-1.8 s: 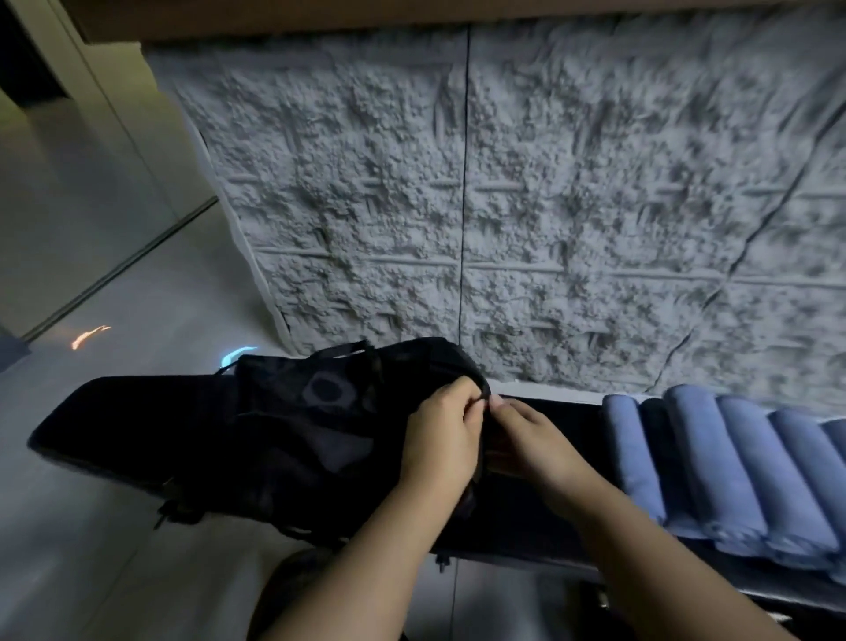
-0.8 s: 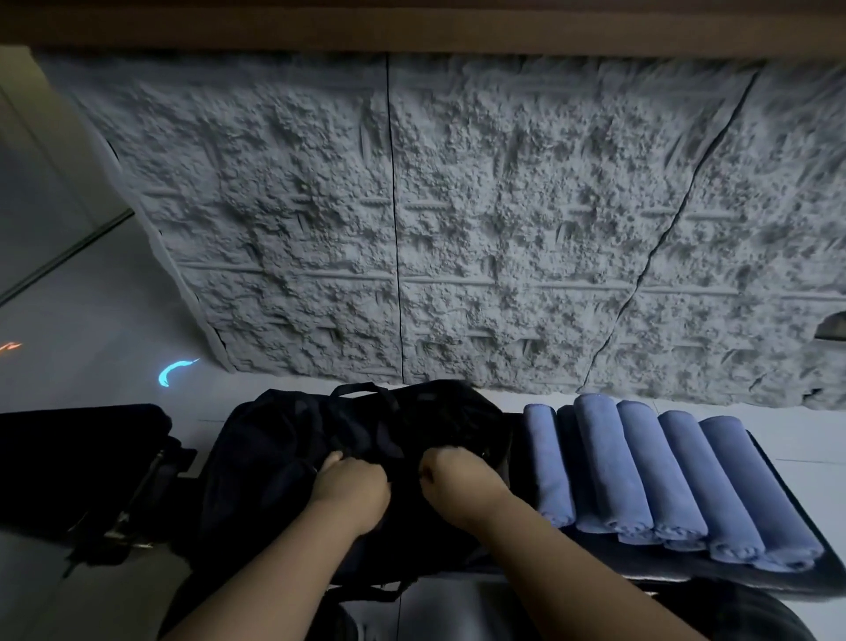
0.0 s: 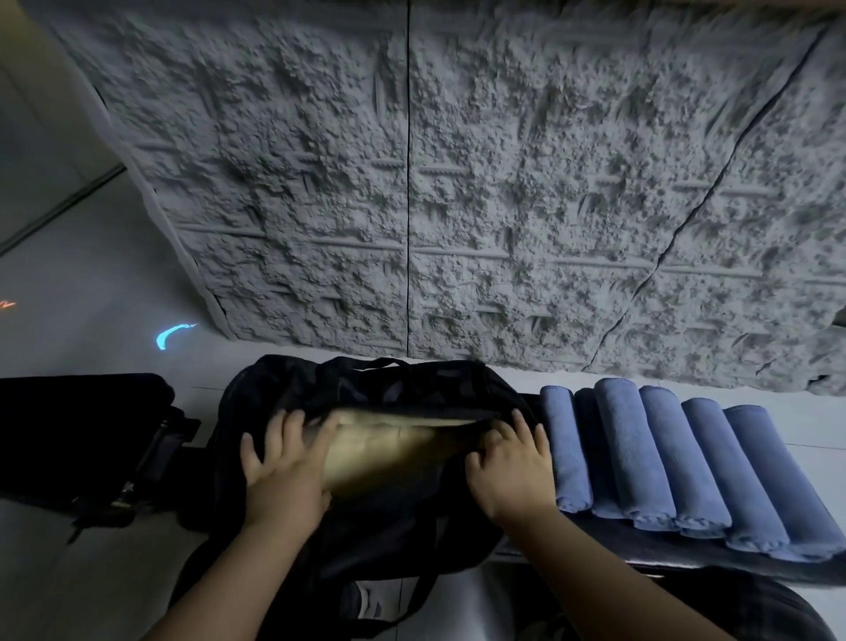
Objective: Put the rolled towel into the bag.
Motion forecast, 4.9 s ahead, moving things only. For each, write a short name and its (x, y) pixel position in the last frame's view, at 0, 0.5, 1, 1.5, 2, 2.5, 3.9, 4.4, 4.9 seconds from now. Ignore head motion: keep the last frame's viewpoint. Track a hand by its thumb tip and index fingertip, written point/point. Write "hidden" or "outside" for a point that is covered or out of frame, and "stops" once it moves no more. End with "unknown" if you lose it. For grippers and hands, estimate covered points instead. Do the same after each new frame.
black duffel bag: (370, 469) (385, 445) (382, 448) (381, 450) (378, 451) (373, 454) (372, 441) stops
rolled blue towel: (634, 452) (634, 452) (634, 452) (634, 452) (616, 433) (603, 390) (440, 403) hidden hidden
left hand: (330, 480)/(334, 399) (269, 438)/(268, 357) (392, 462)/(397, 393) (419, 479)/(402, 479) (445, 475)/(442, 466) (420, 472)/(441, 434) (456, 413)/(427, 380) (436, 424)/(432, 392) (439, 416)/(434, 412)
right hand: (472, 447)/(482, 443) (503, 424)/(499, 356) (509, 421)/(489, 401) (649, 438)/(647, 432) (612, 436)/(635, 429) (591, 392)/(609, 385) (513, 426)/(530, 413) (497, 408)/(513, 377) (495, 426)/(502, 381)

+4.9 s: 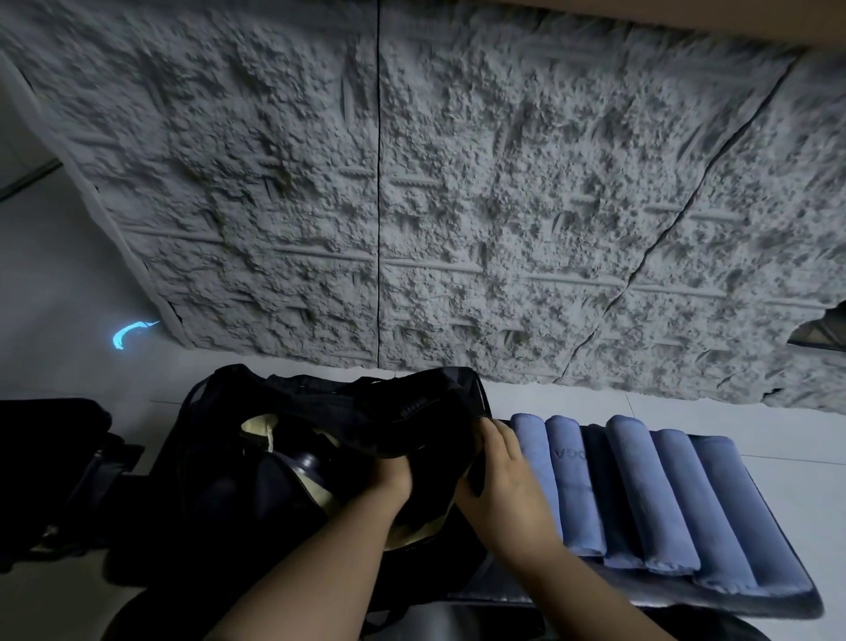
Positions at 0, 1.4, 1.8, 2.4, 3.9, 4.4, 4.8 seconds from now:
black duffel bag: (324, 486) (344, 493) (345, 495) (342, 499) (358, 503) (351, 503) (346, 487)
rolled blue towel: (652, 494) (652, 494) (652, 494) (652, 494) (576, 396) (455, 433) (397, 435)
right hand: (463, 469)/(471, 417) (484, 473)/(475, 427) (493, 479)/(479, 423) (582, 442)/(588, 462) (548, 414)/(581, 418) (455, 466)/(449, 452) (480, 434)/(479, 377)

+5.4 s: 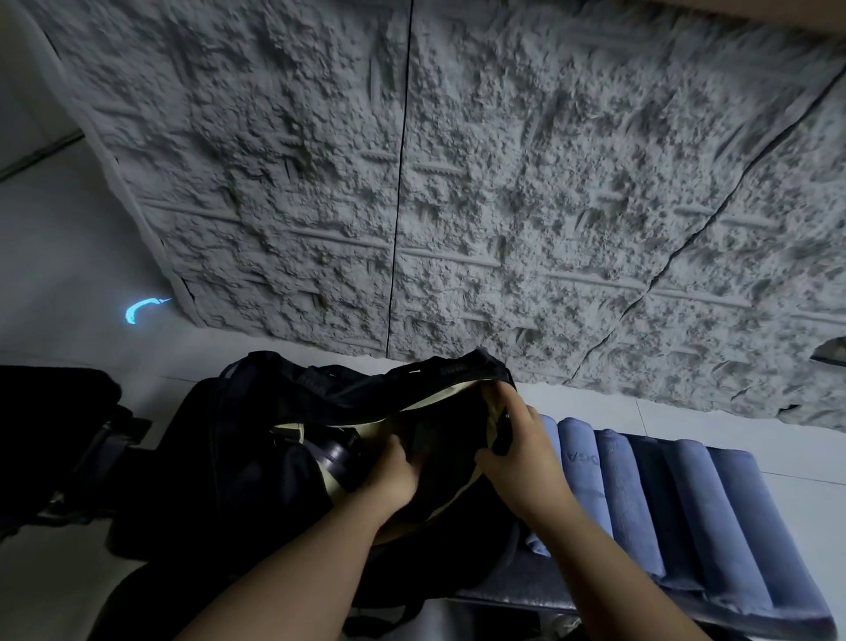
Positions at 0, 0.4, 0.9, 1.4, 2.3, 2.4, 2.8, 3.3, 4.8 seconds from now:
black duffel bag: (350, 476) (352, 475) (352, 483) (362, 492) (376, 496) (372, 493) (379, 501) (349, 517) (349, 517)
rolled blue towel: (719, 523) (719, 523) (719, 523) (719, 523) (740, 531) (740, 530) (729, 506) (475, 535) (347, 593)
rolled blue towel: (769, 531) (769, 531) (769, 531) (769, 531) (754, 514) (753, 511) (697, 468) (479, 493) (544, 509)
left hand: (419, 455)/(391, 436) (408, 467)/(399, 440) (443, 479)/(432, 437) (488, 472)/(465, 399) (502, 468)/(526, 439) (496, 465)/(520, 435) (554, 461)/(544, 449) (476, 468)/(490, 462) (378, 514)/(379, 529)
right hand: (486, 450)/(481, 380) (488, 452)/(474, 402) (485, 452)/(477, 403) (692, 500)/(695, 506) (686, 527)/(722, 504) (693, 525)/(726, 506) (665, 473)/(671, 440) (455, 498)/(458, 460) (538, 477)/(523, 484)

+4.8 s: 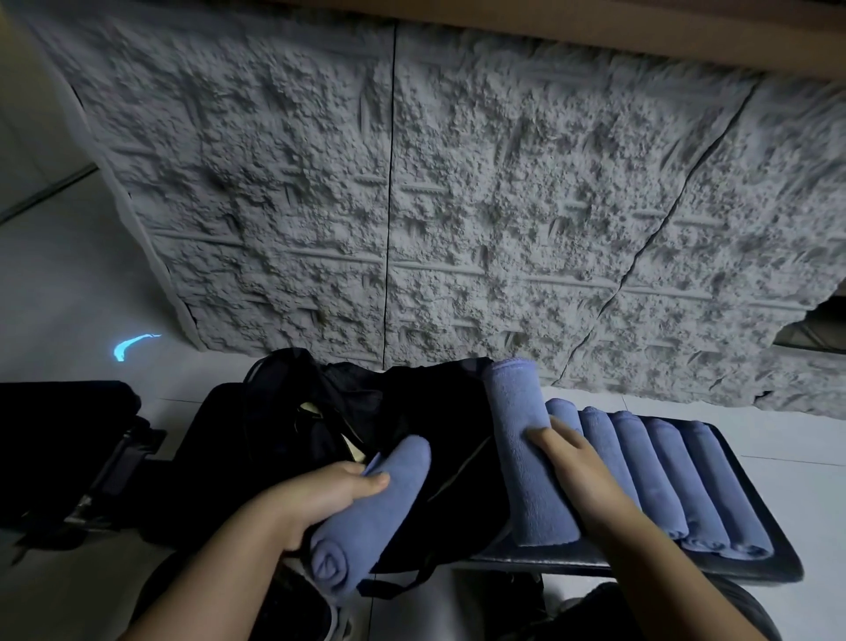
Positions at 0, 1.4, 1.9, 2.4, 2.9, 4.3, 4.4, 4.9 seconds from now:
black duffel bag: (370, 463) (374, 427) (362, 429) (373, 434) (371, 439) (369, 445) stops
rolled blue towel: (373, 513) (358, 384) (352, 393) (363, 409) (357, 412) (374, 393) stops
rolled blue towel: (530, 452) (401, 460) (382, 410) (391, 398) (391, 400) (403, 393) stops
left hand: (390, 473)/(392, 488) (369, 367)/(360, 330) (364, 372)/(362, 341) (373, 384)/(371, 360) (362, 385)/(359, 358) (331, 423)/(325, 410) (323, 408)/(321, 408) (325, 464)/(296, 468)
right hand: (524, 426)/(512, 433) (398, 430)/(388, 452) (382, 384)/(375, 403) (366, 432)/(388, 407) (383, 470)/(370, 429) (347, 425)/(366, 407) (328, 440)/(364, 402) (352, 420)/(365, 409)

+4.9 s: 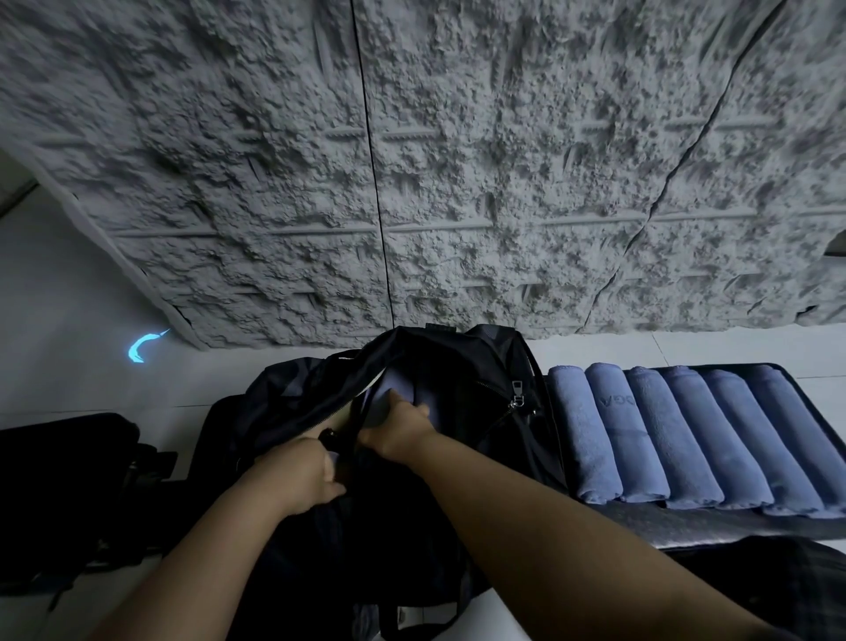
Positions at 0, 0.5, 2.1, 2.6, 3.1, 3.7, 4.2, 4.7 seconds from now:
black duffel bag: (397, 465) (402, 467) (404, 476) (401, 480) (394, 489) (408, 486) stops
rolled blue towel: (393, 394) (397, 410) (390, 446) stops
rolled blue towel: (586, 435) (586, 435) (579, 423) (588, 412) (491, 467) (357, 452) (356, 454) (354, 442)
left hand: (348, 482)/(316, 496) (338, 488)/(337, 465) (262, 483)/(312, 441) (295, 466)/(314, 416) (307, 463)/(337, 441) (290, 470)/(322, 457) (294, 470)/(313, 467) (269, 484)/(315, 471)
right hand: (371, 427)/(383, 410) (393, 455)/(401, 423) (589, 440)/(595, 429) (568, 425)/(591, 431) (505, 524)/(469, 453) (339, 448)/(332, 481) (333, 449)/(367, 421) (317, 480)/(359, 419)

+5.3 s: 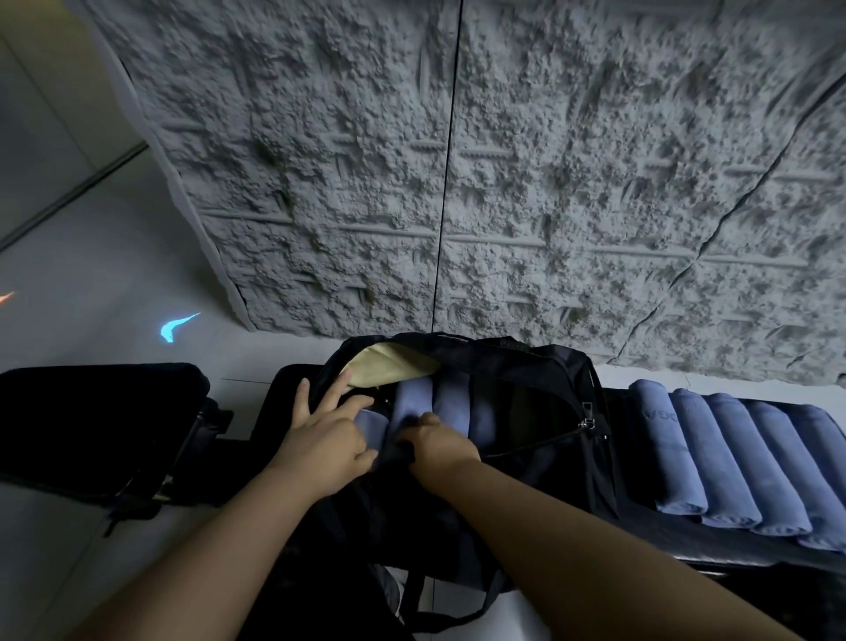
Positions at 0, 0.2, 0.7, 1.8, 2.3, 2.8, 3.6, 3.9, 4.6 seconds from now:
black duffel bag: (456, 460) (452, 458) (454, 463) (472, 461) (473, 458) (502, 462) (474, 451) (474, 456) (473, 459)
rolled blue towel with YOGA print: (669, 447) (669, 447) (669, 447) (671, 436) (627, 438) (619, 359) (524, 392) (508, 389) (483, 426)
left hand: (383, 448)/(361, 457) (378, 451)/(367, 442) (433, 479)/(441, 432) (541, 391)/(536, 355) (543, 397)/(544, 386) (632, 431)/(587, 350) (540, 401)/(516, 324) (502, 405)/(490, 346) (455, 453)/(461, 436)
right hand: (413, 452)/(394, 433) (421, 463)/(403, 441) (486, 449)/(486, 449) (667, 464)/(682, 461) (617, 468)/(639, 458) (617, 446)/(604, 384) (551, 454)/(563, 407) (571, 439)/(562, 443) (574, 434)/(560, 371)

